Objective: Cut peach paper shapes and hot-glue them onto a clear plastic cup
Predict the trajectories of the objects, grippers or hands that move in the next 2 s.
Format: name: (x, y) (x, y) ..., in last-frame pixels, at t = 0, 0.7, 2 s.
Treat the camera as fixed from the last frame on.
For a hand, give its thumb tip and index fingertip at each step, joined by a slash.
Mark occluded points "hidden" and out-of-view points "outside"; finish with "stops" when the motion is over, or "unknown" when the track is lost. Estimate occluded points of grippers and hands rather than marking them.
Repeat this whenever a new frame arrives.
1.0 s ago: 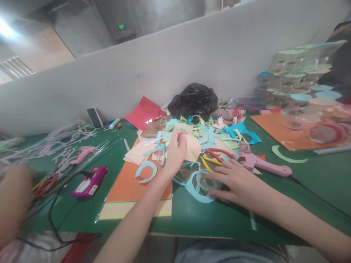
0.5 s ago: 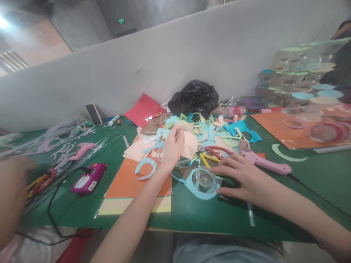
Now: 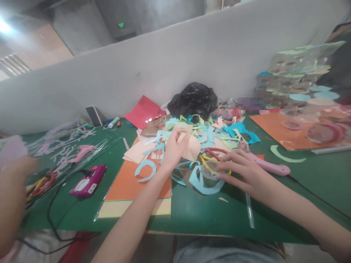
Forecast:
peach paper cutout: (191, 147) (191, 147) (179, 172)
clear plastic cup: (210, 171) (215, 148) (215, 151)
left hand: (187, 136)/(186, 133) (190, 137)/(186, 134) (192, 156)/(193, 161)
right hand: (220, 176)/(215, 174) (220, 145)/(220, 149) (220, 153)/(218, 155)

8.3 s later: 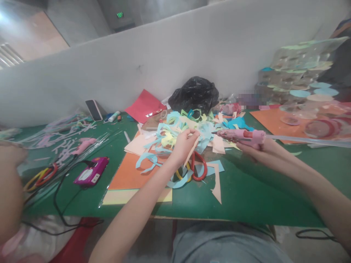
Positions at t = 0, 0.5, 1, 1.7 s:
peach paper cutout: (191, 151) (194, 154) (196, 157) (199, 156)

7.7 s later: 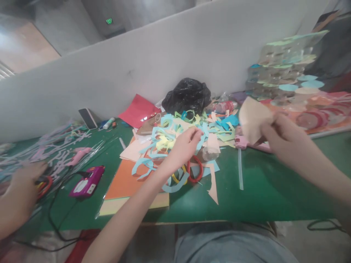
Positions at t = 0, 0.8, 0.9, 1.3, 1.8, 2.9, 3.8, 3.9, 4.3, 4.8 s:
peach paper cutout: (254, 120) (253, 135) (251, 137) (233, 145) (222, 146) (217, 149) (209, 153) (209, 151) (216, 151) (226, 151)
clear plastic cup: (210, 153) (210, 152) (209, 151) (217, 152) stops
scissors with red and yellow handles: (187, 167) (187, 167) (187, 167) (187, 167) (187, 167) (187, 167) (187, 167) (187, 167) (187, 167) (181, 159)
left hand: (201, 132)/(204, 138) (211, 144)/(210, 149) (211, 144)/(209, 149) (209, 145)/(209, 149) (206, 130)/(204, 143) (209, 143)/(201, 152) (174, 148)/(174, 158) (174, 153)/(175, 162) (189, 182)/(183, 179) (158, 183)/(161, 185)
right hand: (260, 127)/(263, 135) (266, 134)/(269, 139) (265, 134)/(266, 139) (246, 136)/(242, 139) (231, 136)/(230, 140) (230, 145)/(227, 146) (209, 171)/(205, 145) (210, 170)/(205, 145) (204, 174)/(197, 154) (182, 170)/(194, 171)

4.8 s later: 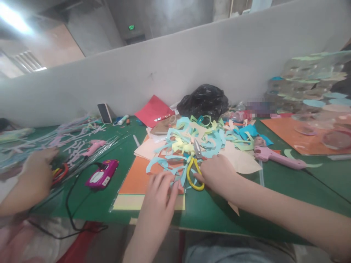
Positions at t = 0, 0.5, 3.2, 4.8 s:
scissors with red and yellow handles: (198, 162) (200, 162) (340, 121) (284, 140)
left hand: (176, 183)/(178, 185) (177, 190)/(182, 190) (171, 130)/(172, 125) (268, 149)/(270, 152)
right hand: (197, 173)/(209, 177) (201, 169)/(206, 174) outside/(278, 144) (289, 130)/(273, 178)

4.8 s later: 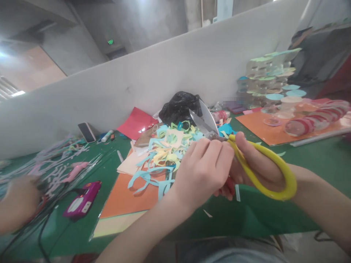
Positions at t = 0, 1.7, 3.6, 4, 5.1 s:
peach paper cutout: hidden hidden (224, 158) (219, 154) (204, 157)
scissors with red and yellow handles: (229, 146) (223, 138) (286, 122) (273, 123) (227, 127)
left hand: (222, 155)/(226, 156) (203, 174)/(194, 164) (235, 154)/(222, 150) (217, 146)/(218, 146) (198, 152)/(200, 150)
right hand: (235, 135)/(229, 181) (219, 131)/(208, 156) (290, 104)/(243, 142) (277, 107)/(241, 144) (223, 111)/(215, 132)

